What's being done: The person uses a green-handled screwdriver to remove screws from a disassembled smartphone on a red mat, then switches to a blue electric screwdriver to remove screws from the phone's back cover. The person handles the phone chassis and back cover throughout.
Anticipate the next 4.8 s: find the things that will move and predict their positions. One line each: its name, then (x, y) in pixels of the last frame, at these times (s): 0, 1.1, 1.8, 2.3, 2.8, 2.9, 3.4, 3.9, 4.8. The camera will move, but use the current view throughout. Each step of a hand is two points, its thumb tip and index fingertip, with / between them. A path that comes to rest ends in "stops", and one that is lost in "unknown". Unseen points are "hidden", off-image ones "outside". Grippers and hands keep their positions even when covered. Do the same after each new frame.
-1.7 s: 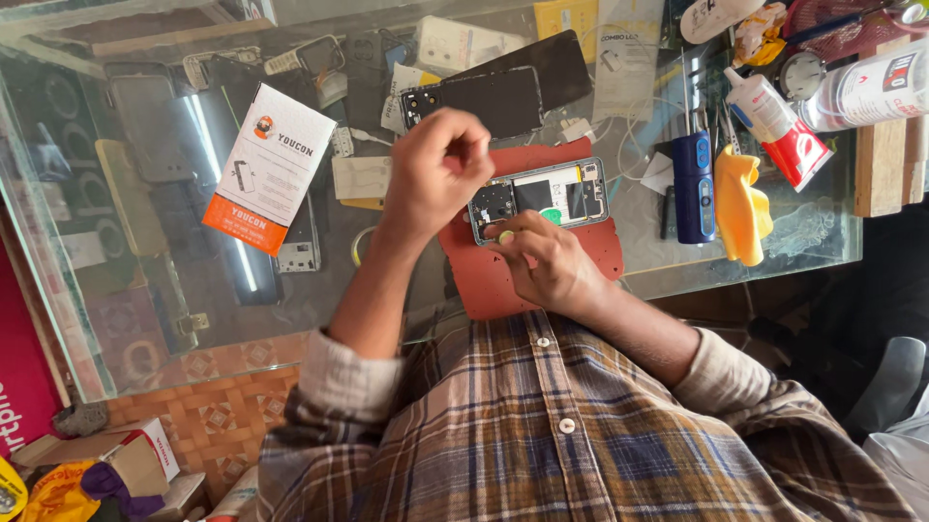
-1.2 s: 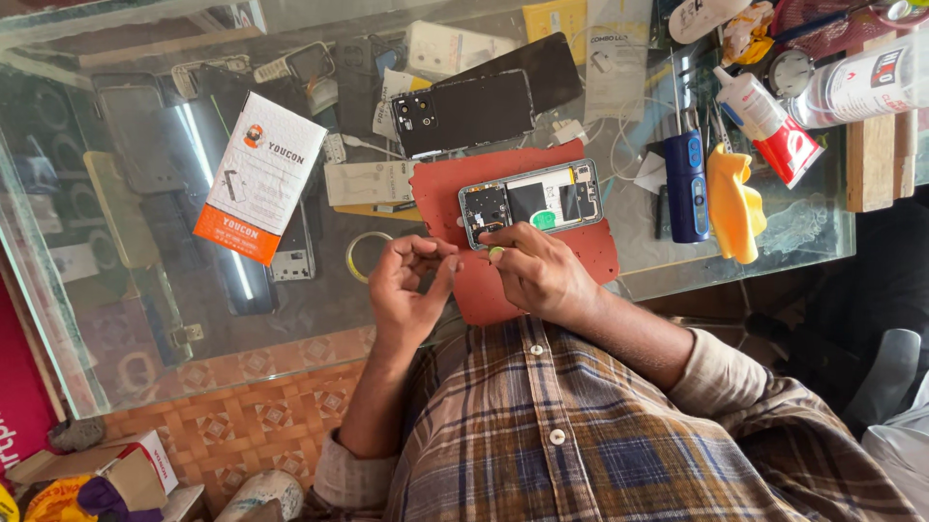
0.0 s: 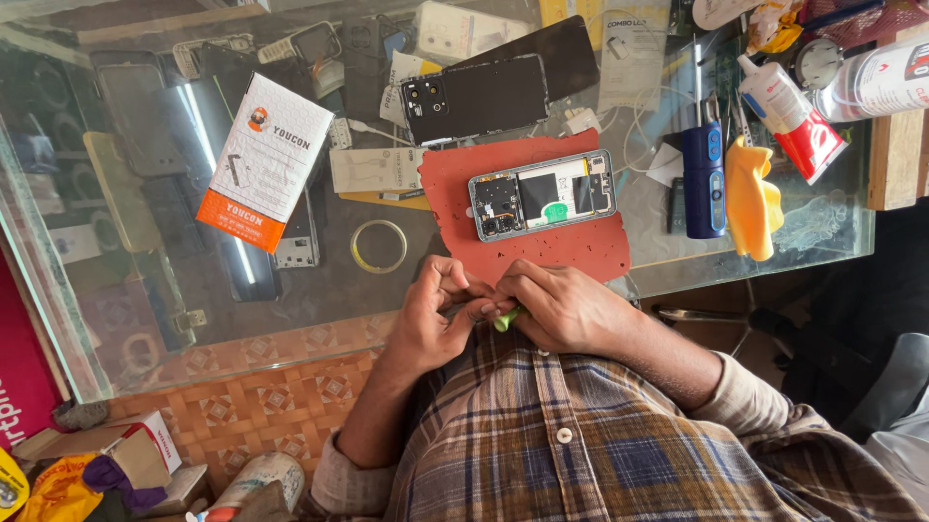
green-handled screwdriver: (507, 318) (504, 314) (594, 250) (555, 287) (540, 276) (546, 263) (543, 280) (516, 213) (524, 218)
left hand: (488, 302)/(461, 283) (491, 311)/(488, 310) (504, 279)/(503, 268) (509, 280)/(500, 275) (505, 270)/(494, 261) (505, 269)/(492, 263) (507, 271)/(501, 261) (470, 239)/(486, 217) (488, 239)/(481, 229)
right hand: (515, 316)/(507, 295) (523, 309)/(512, 299) (582, 257)/(635, 234) (538, 292)/(589, 289) (525, 280)/(569, 278) (527, 272)/(579, 263) (528, 289)/(553, 282) (515, 224)/(528, 214) (519, 229)/(544, 211)

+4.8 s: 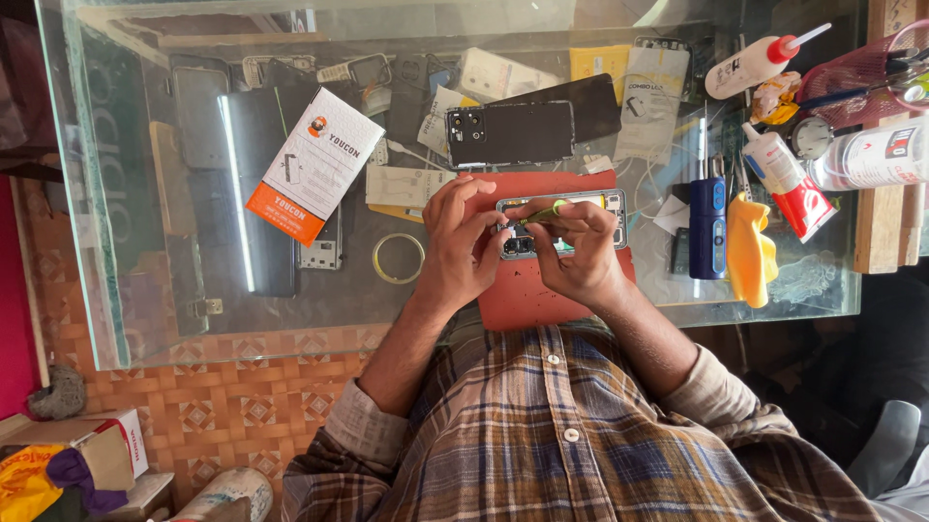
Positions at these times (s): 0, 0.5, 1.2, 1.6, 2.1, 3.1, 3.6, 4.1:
green-handled screwdriver: (541, 215) (544, 225) (529, 237) (531, 256) (522, 253) (608, 225) (549, 234) (531, 245)
left hand: (506, 235)/(500, 225) (512, 237)/(499, 235) (518, 256)/(517, 244) (516, 270)/(516, 268) (511, 268)/(515, 272) (515, 281)/(509, 261) (514, 262)/(502, 251) (511, 253)/(509, 242)
right hand: (534, 228)/(560, 207) (534, 238)/(564, 221) (526, 248)/(530, 232) (529, 263)/(525, 251) (519, 267)/(521, 252) (580, 227)/(573, 221) (541, 249)/(540, 226) (524, 252)/(528, 237)

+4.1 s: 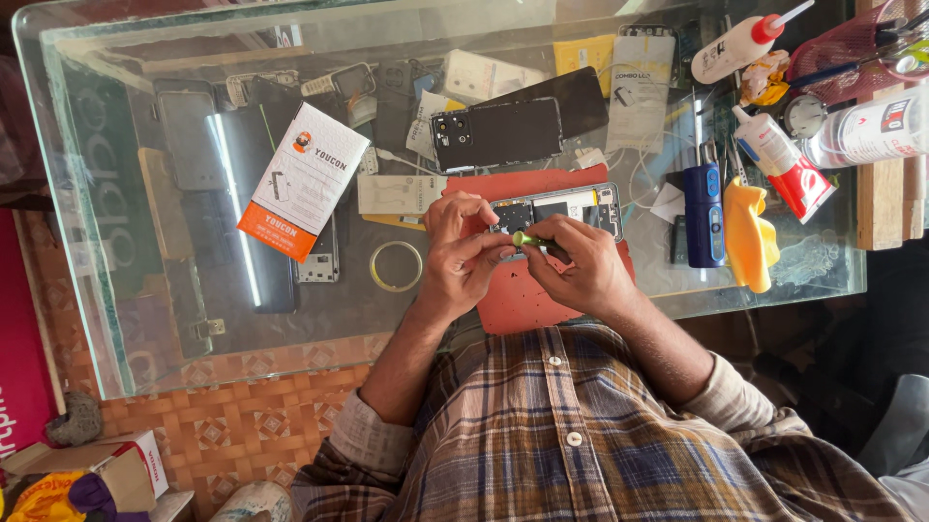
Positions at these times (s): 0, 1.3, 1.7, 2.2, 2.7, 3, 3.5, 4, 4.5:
green-handled screwdriver: (536, 242) (525, 271) (570, 239) (588, 245) (588, 259) (585, 257) (587, 269) (582, 270) (576, 264)
left hand: (516, 252)/(513, 240) (520, 273)/(513, 283) (539, 268)/(525, 247) (545, 277)/(547, 263) (549, 289)/(556, 269) (549, 290)/(554, 271) (546, 280)/(540, 270) (547, 296)/(542, 278) (550, 312)/(547, 289)
right hand: (529, 250)/(532, 233) (532, 276)/(530, 264) (550, 255)/(552, 254) (559, 269)/(563, 269) (565, 278)/(569, 276) (562, 286)/(572, 284) (562, 286)/(568, 274) (562, 283)/(569, 273) (564, 292)/(569, 290)

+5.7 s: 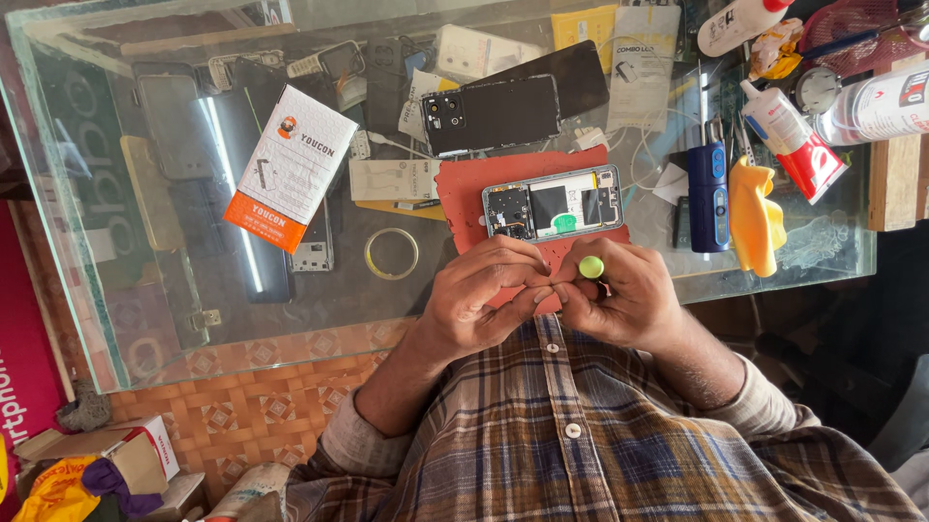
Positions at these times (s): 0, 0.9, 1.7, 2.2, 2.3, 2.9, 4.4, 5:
green-handled screwdriver: (591, 270) (569, 262) (604, 221) (562, 235) (561, 235) (530, 231) (515, 195) (510, 190)
left hand: (549, 296)/(539, 281) (553, 291)/(538, 275) (506, 243)/(503, 230) (519, 246)/(510, 236) (519, 246)/(509, 233) (504, 233)/(501, 212) (511, 243)/(479, 170) (511, 241)/(478, 168)
right hand: (558, 284)/(572, 272) (565, 282)/(555, 262) (577, 226)/(593, 217) (541, 247)/(597, 230) (541, 245)/(594, 225) (525, 241)/(541, 224) (498, 222)/(523, 197) (508, 211)/(524, 179)

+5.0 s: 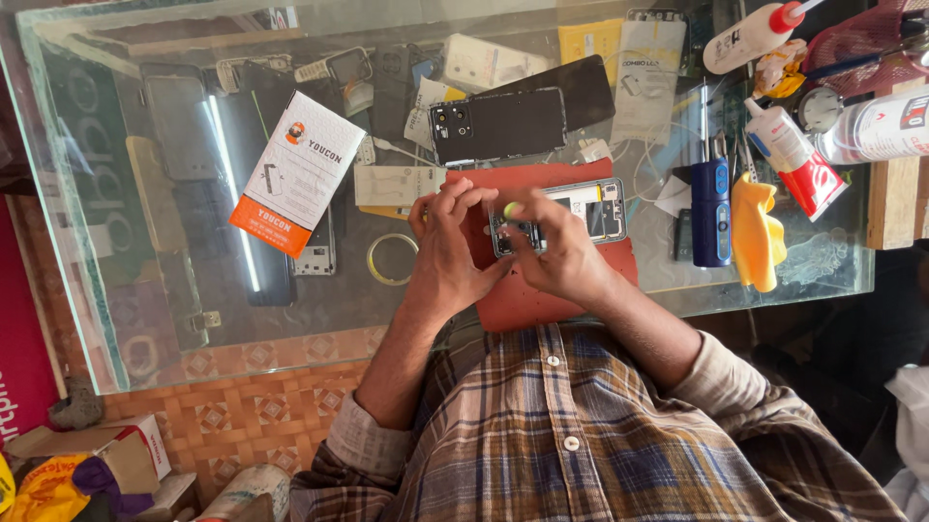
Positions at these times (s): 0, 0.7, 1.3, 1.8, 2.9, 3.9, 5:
green-handled screwdriver: (512, 212) (517, 220) (510, 221) (579, 200) (551, 243) (515, 240) (498, 243)
left hand: (512, 260)/(481, 190) (461, 141)/(468, 125) (519, 86)/(519, 87) (458, 156)/(441, 146) (517, 248)/(483, 233) (478, 253)/(475, 234) (498, 259)/(483, 202)
right hand: (510, 231)/(527, 203) (509, 225)/(525, 218) (526, 232)/(508, 227) (556, 209)/(609, 193) (537, 251)/(577, 248) (502, 247)/(519, 238) (488, 269)/(490, 254)

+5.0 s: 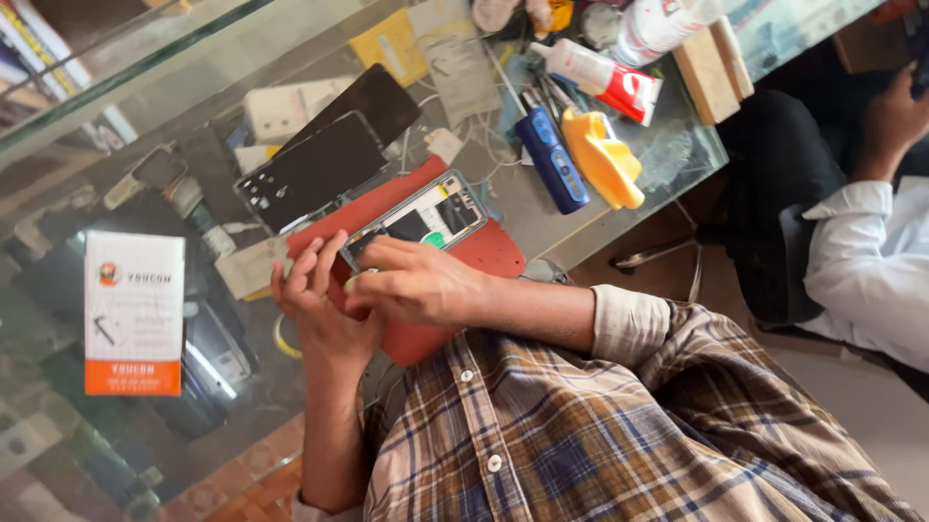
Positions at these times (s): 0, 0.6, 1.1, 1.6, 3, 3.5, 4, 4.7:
green-handled screwdriver: (363, 276) (354, 283) (348, 289) (499, 188) (527, 190) (513, 217) (513, 280) (515, 283)
open smartphone chassis: (414, 229) (422, 225) (424, 224) (421, 211) stops
left hand: (387, 283)/(336, 238) (396, 277)/(330, 251) (387, 270)/(333, 249) (311, 212)/(298, 201) (343, 178)/(339, 181) (371, 259)/(338, 251) (439, 298)/(387, 306) (439, 298)/(386, 311)
right hand: (370, 304)/(355, 293) (382, 304)/(349, 290) (379, 303)/(350, 298) (477, 202)/(528, 170) (506, 206)/(559, 171) (498, 230)/(548, 199) (485, 297)/(484, 271) (493, 303)/(482, 271)

